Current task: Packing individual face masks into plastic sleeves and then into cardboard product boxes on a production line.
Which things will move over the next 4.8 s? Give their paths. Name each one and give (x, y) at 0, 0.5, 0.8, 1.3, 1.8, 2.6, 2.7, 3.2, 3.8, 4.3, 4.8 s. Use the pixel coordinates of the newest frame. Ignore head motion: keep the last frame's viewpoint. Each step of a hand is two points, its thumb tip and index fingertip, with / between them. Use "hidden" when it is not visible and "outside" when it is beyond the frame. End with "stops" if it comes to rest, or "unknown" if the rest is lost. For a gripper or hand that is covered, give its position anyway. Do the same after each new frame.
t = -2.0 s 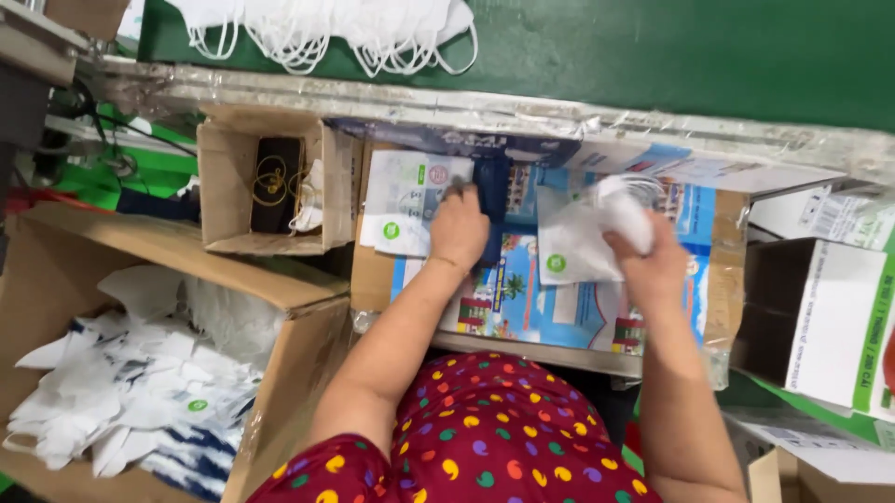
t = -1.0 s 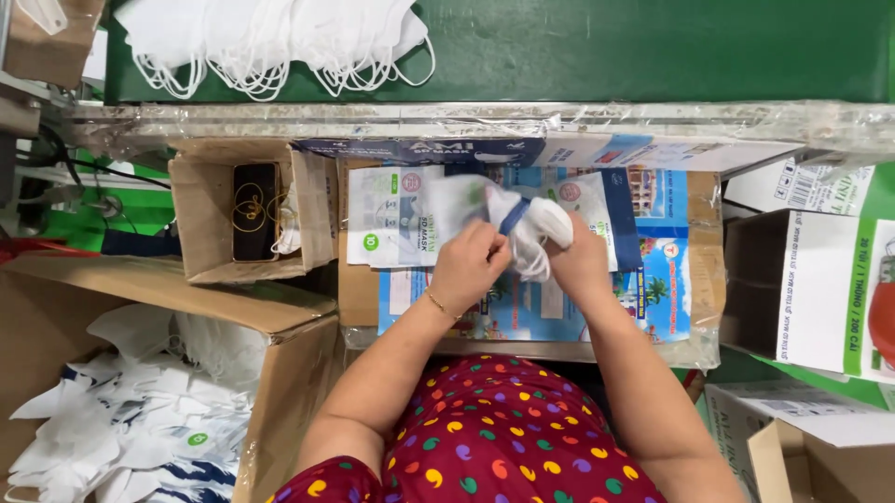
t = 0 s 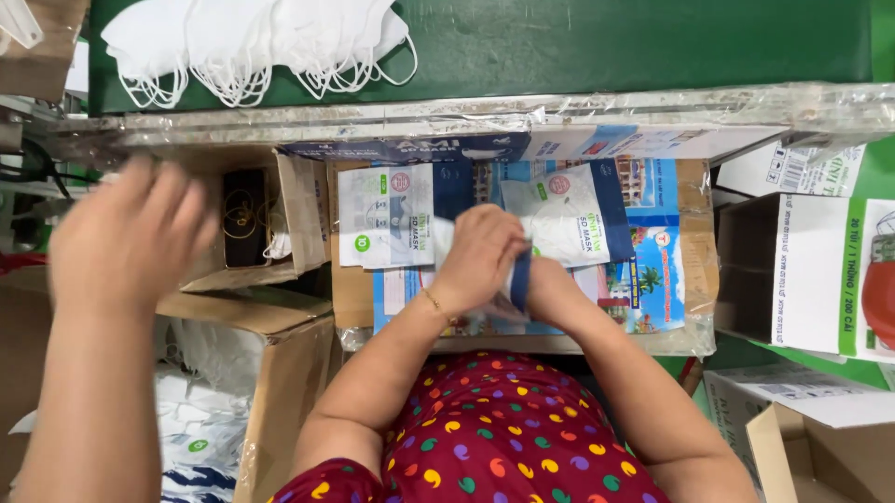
bunch of white masks: (343, 39) (343, 39) (343, 39) outside (513, 229) (534, 229) (506, 244) (491, 258) (508, 229) hidden hidden
white and navy mask sleeve: (482, 272) (494, 294) (555, 211) (637, 209) (633, 211) (633, 211) (633, 211) (633, 211) (633, 211) (633, 211) hidden
white and navy mask sleeve: (403, 214) (403, 214) (403, 214) (403, 214) (403, 214) (403, 214) (388, 211) (395, 224) (455, 267) (484, 282) (593, 212)
stack of filled mask sleeves: (566, 214) (566, 214) (566, 214) (637, 215) (626, 213) stops
left hand: (520, 245)/(519, 233) (511, 253)/(505, 248) (391, 100)/(357, 56) (348, 29)/(346, 15) (474, 252)/(445, 163) (451, 218)/(444, 194) (450, 220)/(441, 194) (457, 221)/(449, 219) (470, 217)/(463, 196) (491, 233)/(487, 227) (403, 125)/(384, 76)
right hand: (510, 287)/(508, 277) (526, 263)/(524, 261) (586, 207)/(602, 193) (575, 239)/(601, 183) (534, 241)/(547, 207) (534, 253)/(532, 227) (531, 257)/(525, 232) (494, 274)/(500, 238) (506, 265)/(500, 246) (515, 267)/(514, 244) (635, 202)/(626, 204)

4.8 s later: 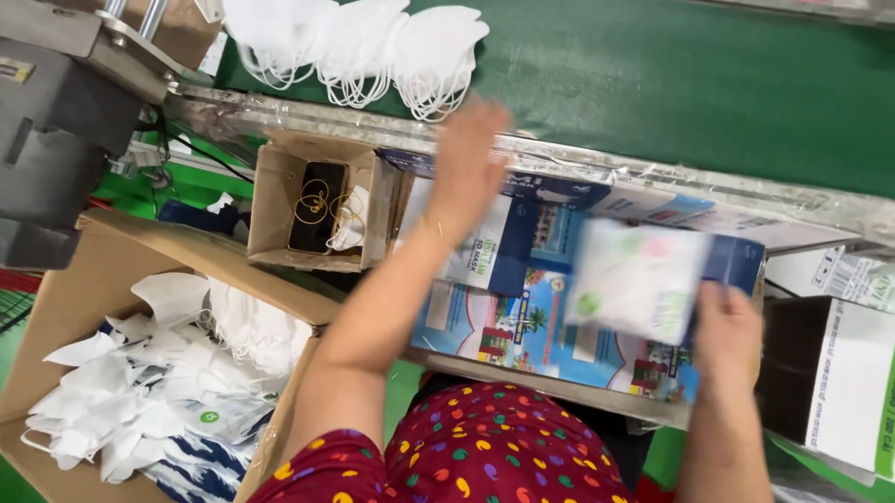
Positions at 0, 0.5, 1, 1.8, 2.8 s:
bunch of white masks: (436, 56) (555, 103) (567, 295) (531, 318) (617, 333)
white and navy mask sleeve: (657, 282) (694, 286) stops
white and navy mask sleeve: (475, 245) (475, 245) (475, 245) (475, 245) (543, 313)
left hand: (506, 158)/(505, 112) (518, 128)/(514, 87) (536, 312)/(574, 273) (520, 240)/(517, 228) (218, 34)/(208, 95)
right hand: (700, 284)/(690, 284) (676, 291)/(717, 251) (536, 316)/(584, 260) (561, 326)/(559, 298) (627, 357)/(625, 340)

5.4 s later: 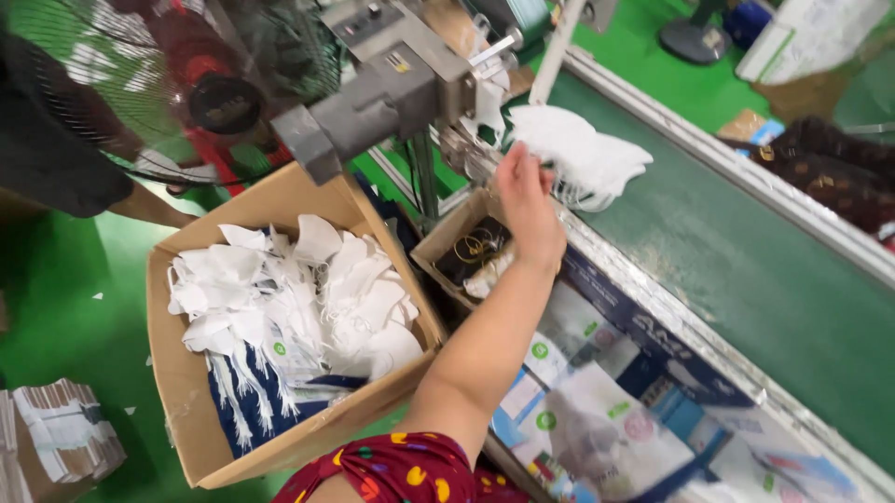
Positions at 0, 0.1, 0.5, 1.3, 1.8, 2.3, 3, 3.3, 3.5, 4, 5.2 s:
bunch of white masks: hidden hidden outside outside (629, 498) hidden hidden hidden hidden hidden hidden
white and navy mask sleeve: hidden hidden (590, 476) (576, 437) (594, 461) (587, 496) outside outside outside stops
single white mask: (487, 98) (487, 98) (487, 98) (487, 98) (487, 98) (487, 98) (487, 98) (487, 98) (479, 115) (495, 114) (507, 157)
left hand: (538, 162)/(540, 155) (608, 269)/(608, 251) (650, 470)/(648, 468) (674, 483)/(676, 478) (677, 470)/(681, 465) (662, 481)/(662, 464) (626, 315)/(627, 286) (536, 159)/(523, 144) (511, 136)/(494, 116) (528, 143)/(510, 113) (654, 284)/(674, 255)

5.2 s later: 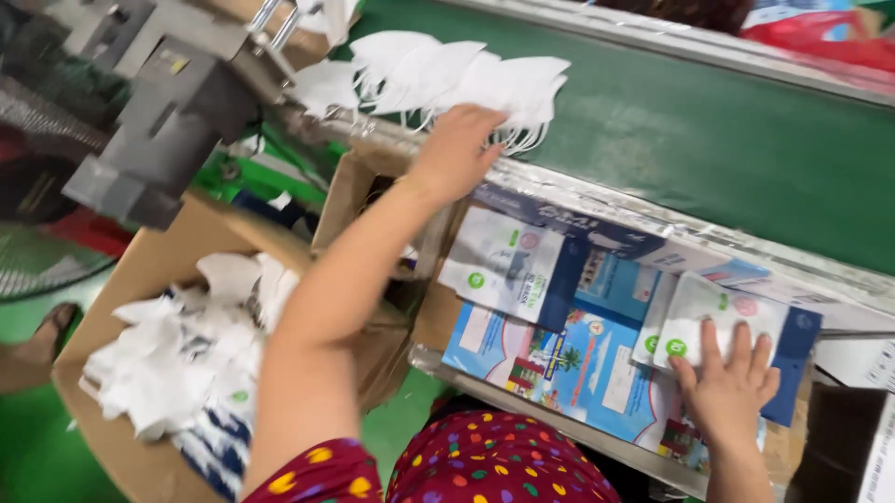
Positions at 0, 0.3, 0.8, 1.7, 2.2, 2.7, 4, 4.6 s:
bunch of white masks: (520, 98) (516, 89) (622, 325) (589, 359) (628, 413) (558, 393) hidden hidden
white and navy mask sleeve: (515, 268) (515, 268) (515, 268) (515, 268) (515, 268) (501, 275) (575, 359) (715, 345)
left hand: (495, 154)/(498, 117) (523, 108)/(522, 95) (595, 316)/(607, 273) (568, 373)/(600, 308) (553, 310)/(567, 286) (546, 279)/(535, 275) (581, 324)/(575, 312) (546, 190)/(538, 138)
right hand: (674, 359)/(708, 324) (672, 360)/(705, 326) (631, 350)/(657, 319) (578, 376)/(604, 351) (638, 433)/(630, 406) (582, 399)/(576, 378) (585, 374)/(592, 355) (751, 367)/(741, 372)

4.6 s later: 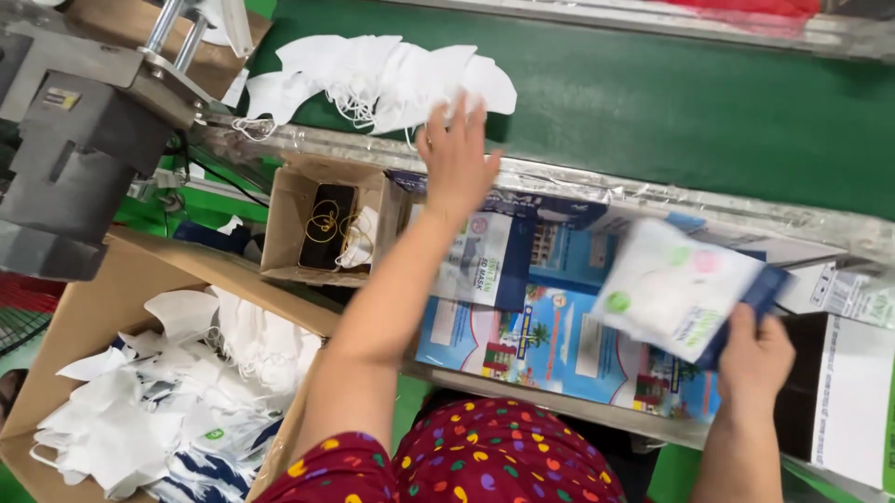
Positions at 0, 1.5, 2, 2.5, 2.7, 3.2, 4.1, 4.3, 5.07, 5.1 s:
bunch of white masks: (454, 87) (647, 313) (584, 275) (595, 292) (561, 297) (557, 315) (567, 323) (544, 361) (576, 380) (566, 377)
white and navy mask sleeve: (685, 291) (711, 308) stops
single white mask: hidden (521, 229) (552, 286) (394, 258) (332, 247) stops
single white mask: (277, 98) (277, 98) (277, 98) (277, 98) (277, 98) (277, 98) (277, 98) (277, 98) (323, 146) (342, 147)
left hand: (500, 161)/(483, 108) (505, 256)/(510, 247) (458, 238)/(459, 231) (384, 202)/(361, 167) (532, 314)/(518, 224) (547, 348)/(541, 255) (549, 312)/(559, 265) (377, 136)/(359, 111) (299, 132)/(297, 140) (321, 141)/(320, 147)
right hand: (722, 306)/(713, 312) (659, 294)/(661, 281) (613, 289)/(617, 272) (616, 308)/(623, 299) (577, 309)/(599, 279) (548, 327)/(568, 287) (561, 328)/(563, 308) (564, 363)/(559, 346) (587, 385)/(582, 367) (579, 382)/(572, 363)

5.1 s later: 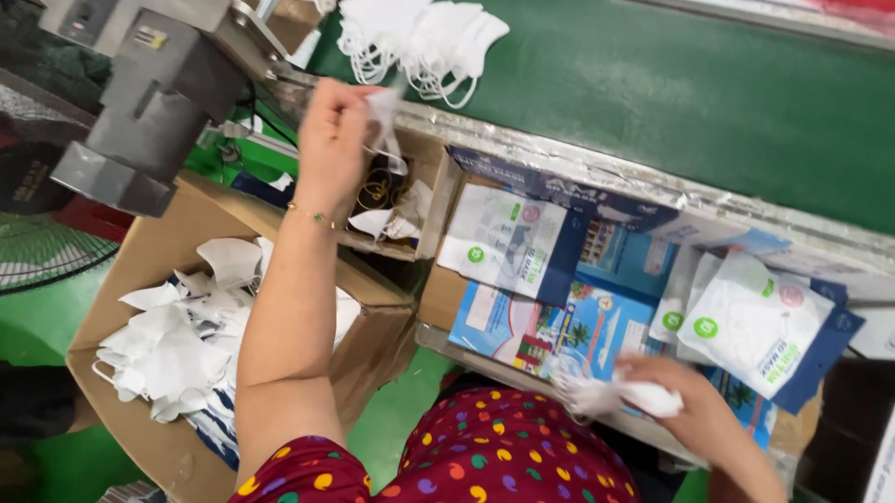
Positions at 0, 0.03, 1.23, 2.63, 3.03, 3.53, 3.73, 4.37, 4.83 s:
bunch of white masks: (615, 395) (606, 391) (584, 354) hidden hidden hidden hidden hidden hidden
white and navy mask sleeve: (515, 245) (515, 245) (516, 249) (648, 375) (800, 326) hidden hidden hidden hidden
stack of filled mask sleeves: (755, 324) (755, 324) (755, 324) (755, 324) (775, 320) (718, 378) (702, 378) (704, 386) (722, 445)
single white mask: (385, 123) (404, 126) hidden hidden hidden hidden hidden hidden hidden
left hand: (361, 106)/(358, 114) (381, 117)/(379, 123) (561, 260)/(555, 254) (637, 345)/(646, 337) (725, 303)/(676, 253) (638, 383)/(690, 281) (630, 386)/(687, 288) (636, 382)/(679, 318) (645, 453)/(700, 403)
right hand: (626, 402)/(623, 382) (618, 398)/(613, 377) (600, 370)/(596, 346) (630, 359)/(634, 351) (822, 330)/(845, 322) (694, 415)/(812, 387) (687, 406)/(774, 378) (691, 399)/(799, 401) (709, 494)/(759, 461)

